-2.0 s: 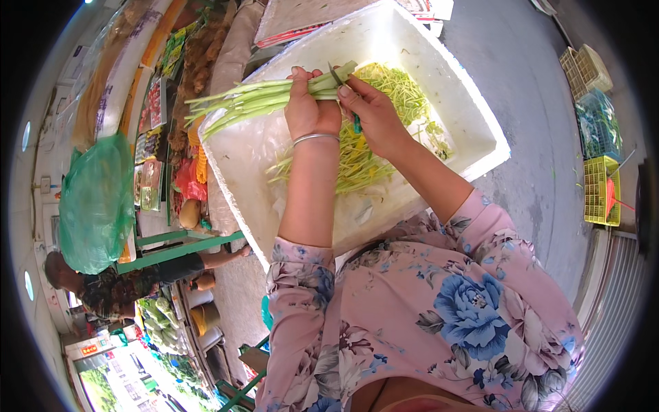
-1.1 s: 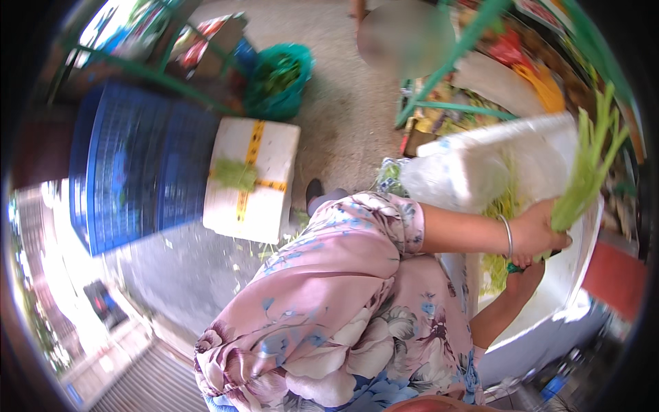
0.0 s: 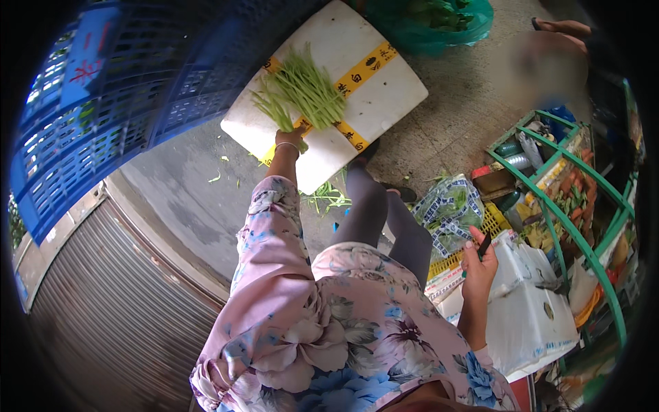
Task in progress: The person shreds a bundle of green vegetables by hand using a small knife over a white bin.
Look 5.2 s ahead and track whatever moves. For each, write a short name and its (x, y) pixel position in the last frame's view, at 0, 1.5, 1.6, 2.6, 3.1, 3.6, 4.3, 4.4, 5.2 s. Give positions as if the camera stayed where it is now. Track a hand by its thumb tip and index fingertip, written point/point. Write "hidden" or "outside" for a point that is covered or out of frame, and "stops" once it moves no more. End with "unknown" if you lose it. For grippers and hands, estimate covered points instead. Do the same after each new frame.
small green-handled knife: (481, 250) (494, 391) (496, 389) (507, 361) (501, 360) (520, 367) (512, 350) (512, 344) (504, 348)
small bunch of green stalks: hidden hidden hidden (517, 344) (522, 341) (521, 357) (519, 343) (520, 340) (556, 326)
left hand: (303, 123)/(296, 130) (563, 356)/(567, 348) (552, 370)/(556, 363) (514, 346)/(513, 342) (526, 343)/(521, 345) (522, 357)/(518, 356) (521, 341)/(523, 338) (522, 338)/(523, 335) (551, 333)/(549, 330)
right hand: (468, 244)/(472, 229) (502, 384)/(507, 377) (503, 382)/(507, 375) (509, 360)/(509, 358) (507, 359)/(507, 354) (520, 371)/(524, 364) (515, 350)/(513, 343) (514, 344)/(512, 338) (502, 347)/(505, 344)

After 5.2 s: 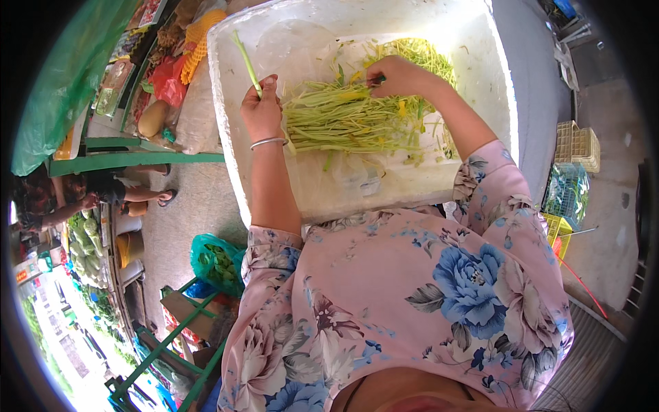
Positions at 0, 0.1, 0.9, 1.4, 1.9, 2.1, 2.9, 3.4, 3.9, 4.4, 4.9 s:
small green-handled knife: (377, 79) (386, 76) (404, 59) (367, 94) (390, 112) (391, 82) (390, 75) (365, 68) (337, 109) (381, 87) (362, 80)
small bunch of green stalks: (259, 91) (262, 89) (309, 92) (317, 89) (319, 80) (326, 73) (306, 83) (316, 88) (307, 90) (319, 89) (317, 98)
left hand: (272, 78)/(277, 80) (276, 77)/(281, 79) (332, 95)/(331, 92) (328, 81)/(322, 81) (328, 78)/(324, 81) (342, 75)/(335, 79) (317, 78)/(317, 78) (320, 81)/(320, 82) (314, 82)/(319, 82) (321, 82)/(326, 76) (327, 89)/(322, 83)
right hand: (376, 93)/(371, 84) (382, 92)/(378, 83) (382, 63)/(387, 53) (348, 110)/(353, 112) (372, 115)/(372, 110) (368, 86)/(368, 81) (363, 90)/(373, 88) (336, 80)/(343, 81) (328, 113)/(336, 109) (356, 107)/(370, 92) (339, 98)/(341, 97)

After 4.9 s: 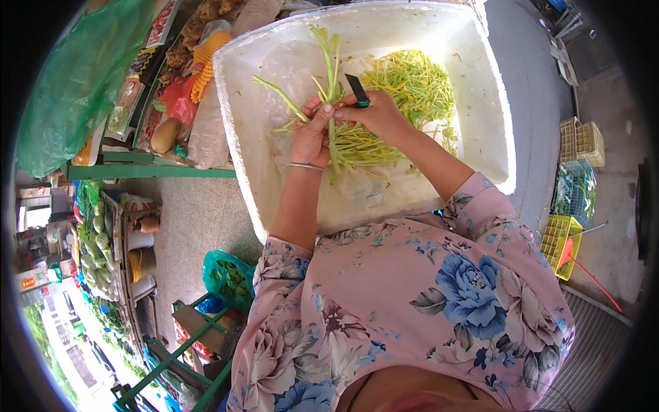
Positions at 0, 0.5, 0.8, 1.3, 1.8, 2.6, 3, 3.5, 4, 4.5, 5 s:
small green-handled knife: (359, 94) (367, 94) (345, 99) (364, 87) (362, 83) (375, 69) (377, 100) (408, 99) (350, 94) (377, 84) (370, 93)
small bunch of green stalks: (319, 113) (318, 109) (322, 108) (318, 112) (324, 113) (326, 112) (331, 112) (350, 112) (283, 107) (299, 105) (326, 112)
left hand: (328, 104)/(323, 99) (322, 101)/(327, 102) (327, 103)/(329, 103) (323, 106)/(327, 108) (331, 107)/(335, 109) (344, 110)/(339, 108) (351, 112)/(348, 110) (350, 121)/(344, 116) (288, 101)/(283, 104) (320, 104)/(313, 105) (345, 107)/(345, 107)
right hand: (339, 112)/(341, 111) (357, 88)/(354, 88) (345, 105)/(336, 90) (360, 93)/(355, 81) (359, 92)/(357, 77) (370, 78)/(369, 67) (372, 77)/(362, 71) (385, 71)/(375, 73) (353, 101)/(356, 94) (379, 91)/(375, 83) (361, 87)/(361, 85)

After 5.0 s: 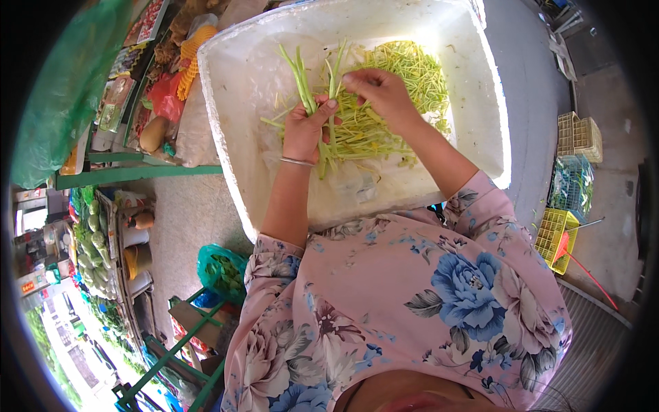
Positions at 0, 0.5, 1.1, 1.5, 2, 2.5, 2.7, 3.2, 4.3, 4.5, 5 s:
small green-handled knife: (358, 87) (358, 102) (354, 85) (384, 91) (362, 67) (341, 95) (364, 77) (378, 80) (375, 76) (377, 76) (371, 84)
small bunch of green stalks: (312, 107) (317, 107) (315, 107) (317, 105) (259, 104) (248, 110) (262, 107) (317, 102) (330, 102) (330, 104) (322, 107)
left hand: (332, 102)/(332, 101) (329, 99)/(332, 103) (341, 104)/(332, 102) (340, 112)/(333, 108) (273, 97)/(267, 102) (259, 99)/(260, 99) (280, 93)/(277, 96) (340, 111)/(331, 108) (346, 110)/(340, 101) (343, 111)/(337, 102) (338, 102)/(338, 98)
right hand: (348, 80)/(349, 78) (339, 108)/(342, 113) (344, 88)/(345, 66) (367, 67)/(357, 67) (351, 79)/(359, 75) (348, 102)/(344, 96) (367, 88)/(367, 80) (382, 77)/(379, 66) (366, 79)/(370, 56) (366, 78)/(366, 62) (367, 89)/(367, 72)

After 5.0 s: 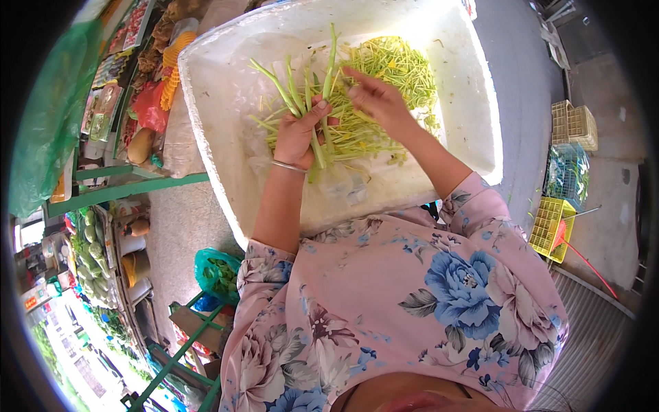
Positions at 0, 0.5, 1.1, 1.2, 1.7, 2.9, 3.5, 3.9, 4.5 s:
small green-handled knife: (355, 84) (385, 93) (344, 86) (335, 97) (349, 81) (369, 47) (403, 66) (410, 40) (333, 115)
small bunch of green stalks: (306, 111) (309, 113) (240, 113) (237, 112) (265, 106) (294, 107) (303, 110) (310, 117) (261, 116)
left hand: (321, 105)/(322, 101) (327, 109)/(326, 104) (255, 101)/(252, 99) (251, 100)/(248, 99) (285, 102)/(279, 100) (316, 110)/(306, 106) (323, 114)/(316, 111) (326, 120)/(322, 116) (264, 95)/(263, 94)
right hand: (351, 90)/(351, 71) (372, 65)/(369, 52) (345, 96)/(360, 78) (342, 105)/(346, 98) (354, 88)/(354, 81) (365, 61)/(368, 44) (399, 46)/(390, 37) (400, 46)/(407, 36) (324, 120)/(320, 118)

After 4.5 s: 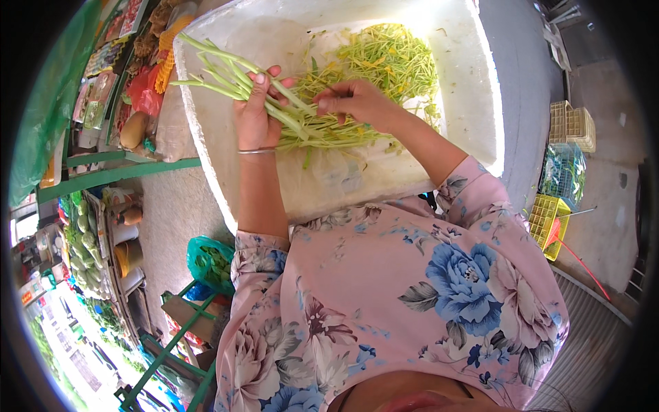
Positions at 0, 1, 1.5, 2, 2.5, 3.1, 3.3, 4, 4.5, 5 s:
small green-handled knife: (332, 98) (345, 76) (351, 92) (349, 74) (317, 80) (319, 88) (324, 89) (325, 84) (315, 93) (353, 76)
small bunch of green stalks: (257, 97) (236, 93) (307, 84) (298, 83) (275, 100) (278, 102) (278, 100) (279, 98) (281, 101) (287, 100)
left hand: (262, 75)/(261, 75) (257, 79)/(250, 83) (310, 106)/(300, 94) (313, 104)/(308, 97) (297, 94)/(298, 89) (301, 97)/(294, 91) (302, 96)/(293, 91) (303, 98)/(291, 93) (303, 96)/(294, 92) (306, 99)/(301, 90)
right hand: (322, 102)/(318, 101) (347, 82)/(345, 74) (361, 89)/(346, 83) (355, 79)/(336, 62) (311, 87)/(302, 65) (315, 96)/(301, 69) (321, 97)/(305, 76) (321, 85)/(313, 67) (310, 100)/(301, 79) (347, 57)/(336, 50)

